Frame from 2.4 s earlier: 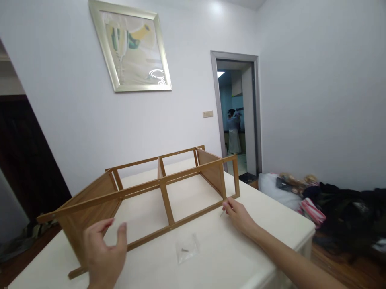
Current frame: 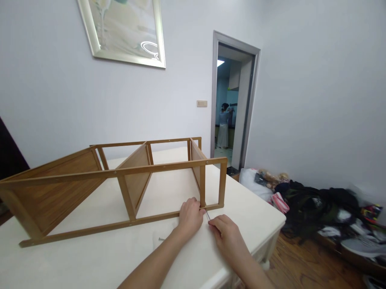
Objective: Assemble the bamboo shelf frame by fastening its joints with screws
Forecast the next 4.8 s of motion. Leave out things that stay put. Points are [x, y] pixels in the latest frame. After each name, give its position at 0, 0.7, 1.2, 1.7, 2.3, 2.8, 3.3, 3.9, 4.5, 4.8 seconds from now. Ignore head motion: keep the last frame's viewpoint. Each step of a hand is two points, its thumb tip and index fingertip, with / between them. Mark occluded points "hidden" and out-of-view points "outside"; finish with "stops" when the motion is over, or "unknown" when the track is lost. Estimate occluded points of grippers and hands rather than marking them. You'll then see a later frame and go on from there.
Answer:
right hand: [214, 223]/[207, 226] [213, 223]/[208, 231] [211, 221]/[207, 222] [217, 221]/[211, 226] [214, 222]/[213, 232] [213, 221]/[207, 219] [213, 218]/[208, 217] [216, 223]/[210, 224] stops

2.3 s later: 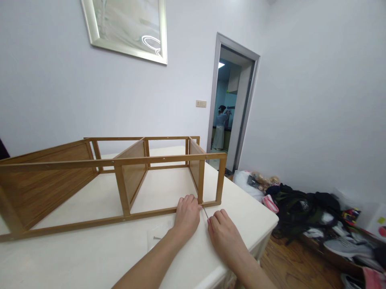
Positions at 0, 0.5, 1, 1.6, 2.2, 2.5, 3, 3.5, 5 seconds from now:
right hand: [211, 220]/[209, 230] [210, 219]/[204, 217] [210, 216]/[205, 215] [213, 221]/[206, 221] [210, 223]/[205, 217] [209, 217]/[205, 220] [212, 218]/[208, 220] [212, 220]/[205, 217] [212, 220]/[208, 221]

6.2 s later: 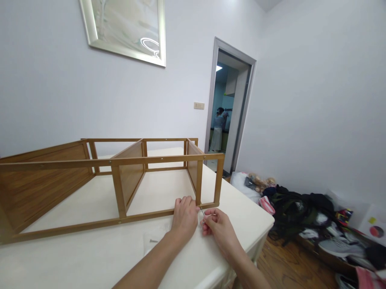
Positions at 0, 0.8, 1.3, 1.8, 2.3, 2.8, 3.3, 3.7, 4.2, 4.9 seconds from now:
small metal hex key: [203, 214] [202, 214] [202, 214] [201, 213] [203, 214] [202, 214] [204, 212] [222, 181] [211, 163] [208, 162]
right hand: [204, 215]/[206, 213] [207, 223]/[204, 227] [207, 225]/[204, 229] [210, 226]/[205, 231] [210, 224]/[206, 232] [210, 226]/[205, 231] [211, 219]/[203, 221] [228, 189]/[224, 189] [218, 170]/[211, 169] [212, 170]/[203, 170]

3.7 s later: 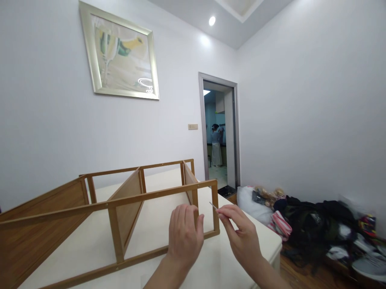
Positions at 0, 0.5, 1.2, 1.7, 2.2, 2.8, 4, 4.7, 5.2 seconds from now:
small metal hex key: [214, 206] [202, 189] [199, 188] [201, 190] [199, 189] [200, 188] [201, 190] [200, 189] [199, 187]
left hand: [197, 212]/[197, 211] [196, 187]/[194, 184] stops
right hand: [221, 214]/[216, 215] [209, 195]/[202, 195] [202, 196]/[195, 197] [206, 191]/[205, 194] [202, 196]/[198, 194] [203, 186]/[204, 190] [204, 194]/[201, 193] [205, 197]/[198, 195] [202, 185]/[203, 191]

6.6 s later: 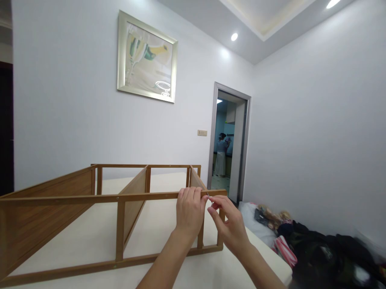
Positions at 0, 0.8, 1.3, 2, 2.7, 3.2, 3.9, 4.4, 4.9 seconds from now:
bamboo shelf frame: [131, 214] [130, 214] [126, 216] [126, 216] [126, 216] [126, 216] [154, 202] [164, 211] [152, 218]
small metal hex key: [210, 200] [208, 195] [215, 200] [145, 288] hidden hidden hidden hidden [193, 248]
left hand: [203, 194]/[203, 193] [203, 195]/[204, 191] [132, 220]/[136, 222] [126, 256]/[128, 256] outside outside [115, 256]/[120, 260] [123, 281]/[129, 282] outside
right hand: [211, 206]/[209, 200] [211, 194]/[212, 204] [214, 207]/[210, 211] outside [157, 260]/[162, 272] [159, 256]/[162, 259] [179, 228]/[184, 237] [191, 236]/[199, 247] [182, 241]/[187, 254]

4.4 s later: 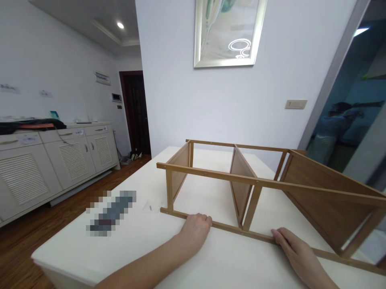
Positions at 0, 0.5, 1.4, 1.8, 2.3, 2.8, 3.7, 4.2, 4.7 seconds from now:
bamboo shelf frame: [246, 193] [235, 194] [228, 185] [226, 184] [226, 186] [226, 185] [230, 186] stops
small metal hex key: hidden [273, 242] [228, 228] [226, 226] [227, 228] [228, 228] [232, 229] stops
left hand: [204, 224]/[208, 226] [194, 222]/[198, 225] [224, 222]/[225, 225] [221, 221]/[225, 224] [224, 227]/[225, 223] [229, 228]/[225, 224] stops
right hand: [272, 229]/[281, 244] [260, 228]/[264, 241] [235, 232]/[229, 229] [237, 234]/[226, 230] [237, 233]/[229, 230] [236, 231]/[230, 231] [236, 229]/[236, 230] [241, 233]/[236, 236] [241, 233]/[238, 237]

